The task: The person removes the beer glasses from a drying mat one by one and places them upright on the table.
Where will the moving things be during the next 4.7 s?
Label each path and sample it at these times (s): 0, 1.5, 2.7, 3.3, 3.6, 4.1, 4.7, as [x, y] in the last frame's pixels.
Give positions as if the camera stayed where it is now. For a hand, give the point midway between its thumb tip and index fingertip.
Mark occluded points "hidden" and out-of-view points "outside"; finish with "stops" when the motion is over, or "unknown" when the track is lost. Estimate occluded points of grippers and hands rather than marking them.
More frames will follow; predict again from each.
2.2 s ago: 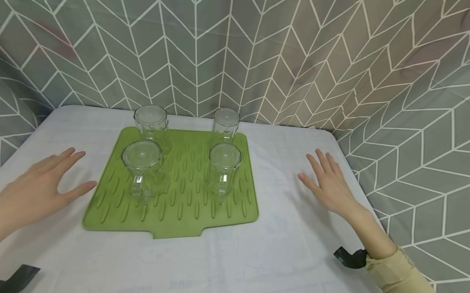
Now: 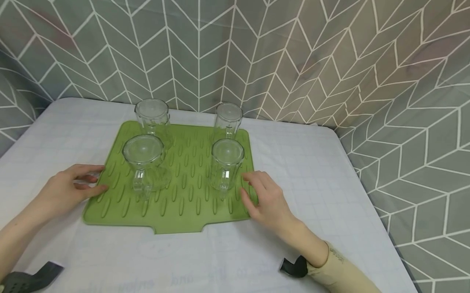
clear glass beer mug: [226, 165] [226, 165] [224, 165] [227, 165] [233, 165] [242, 165] [249, 161]
left hand: [100, 178] [100, 179] [100, 179] [100, 179] [100, 179] [99, 176] [83, 144]
right hand: [241, 184] [222, 174] [225, 155] [227, 154] [236, 153] [250, 155] [260, 152]

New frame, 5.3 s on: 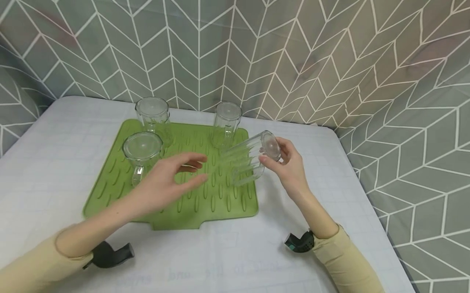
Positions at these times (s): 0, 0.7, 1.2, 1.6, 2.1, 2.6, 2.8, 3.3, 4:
clear glass beer mug: [250, 155] [256, 150] [252, 148] [251, 147] [254, 147] [251, 149] [246, 152] [238, 157] [233, 154]
left hand: [205, 168] [234, 166] [227, 155] [222, 151] [225, 147] [228, 149] [230, 151] [233, 155] [228, 152]
right hand: [265, 149] [274, 144] [270, 147] [267, 151] [266, 158] [254, 163] [249, 166] [242, 172] [244, 173]

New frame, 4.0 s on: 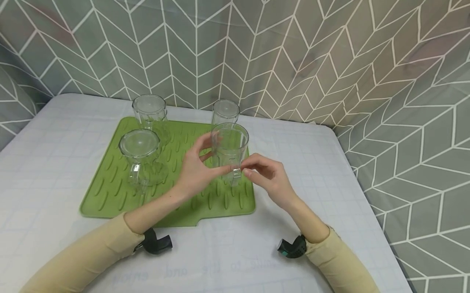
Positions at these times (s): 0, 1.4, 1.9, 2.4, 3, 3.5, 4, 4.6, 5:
clear glass beer mug: [230, 151] [240, 145] [261, 136] [275, 133] [289, 129] [295, 129] [301, 127] [307, 127] [312, 129]
left hand: [225, 150] [224, 146] [222, 147] [210, 173] [154, 207] [115, 190] [103, 167] stops
right hand: [241, 171] [259, 158] [277, 148] [289, 142] [302, 138] [308, 137] [314, 137] [318, 137] [322, 138]

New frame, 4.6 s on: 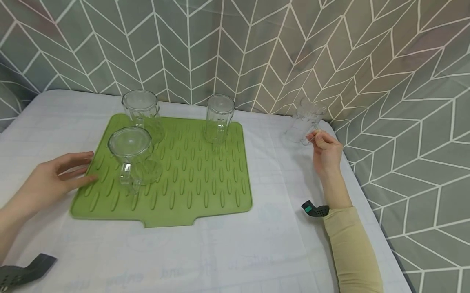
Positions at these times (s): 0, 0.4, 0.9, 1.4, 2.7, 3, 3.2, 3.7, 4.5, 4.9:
clear glass beer mug: [305, 122] [309, 124] [311, 125] stops
right hand: [316, 133] [319, 133] [320, 135] [322, 134] [324, 136] [325, 137] [325, 136] [326, 136] [326, 128] [301, 127]

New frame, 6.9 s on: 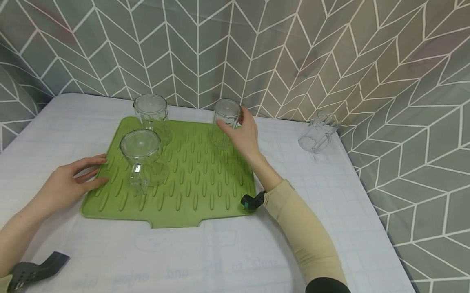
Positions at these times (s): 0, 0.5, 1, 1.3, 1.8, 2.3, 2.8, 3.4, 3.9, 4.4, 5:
clear glass beer mug: [225, 123] [226, 123] [229, 124] [234, 128] [244, 132] [250, 136] [251, 139] [250, 138] [245, 136] [237, 137] [232, 141]
left hand: [103, 171] [103, 169] [95, 152] [94, 134] [201, 160] [222, 156] [226, 158] [225, 157] [217, 145] [211, 138] [213, 137]
right hand: [226, 113] [227, 113] [231, 115] [238, 117] [252, 121] [257, 126] [259, 131] [260, 130] [260, 133] [255, 139] [249, 143]

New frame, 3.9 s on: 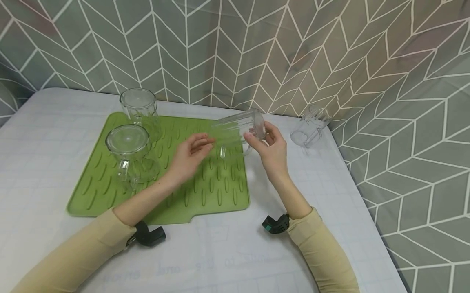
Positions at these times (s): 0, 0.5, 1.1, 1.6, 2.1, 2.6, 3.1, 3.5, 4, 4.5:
clear glass beer mug: [236, 131] [228, 133] [224, 137] [222, 140] [223, 141] [223, 139] [227, 135] [232, 131] [245, 125] [258, 123]
left hand: [208, 140] [202, 133] [203, 133] [205, 133] [206, 134] [206, 133] [200, 128] [201, 129] [203, 133] [196, 135]
right hand: [252, 128] [247, 135] [240, 139] [224, 146] [206, 165] [210, 165] [220, 155] [233, 146] [246, 139] [259, 131]

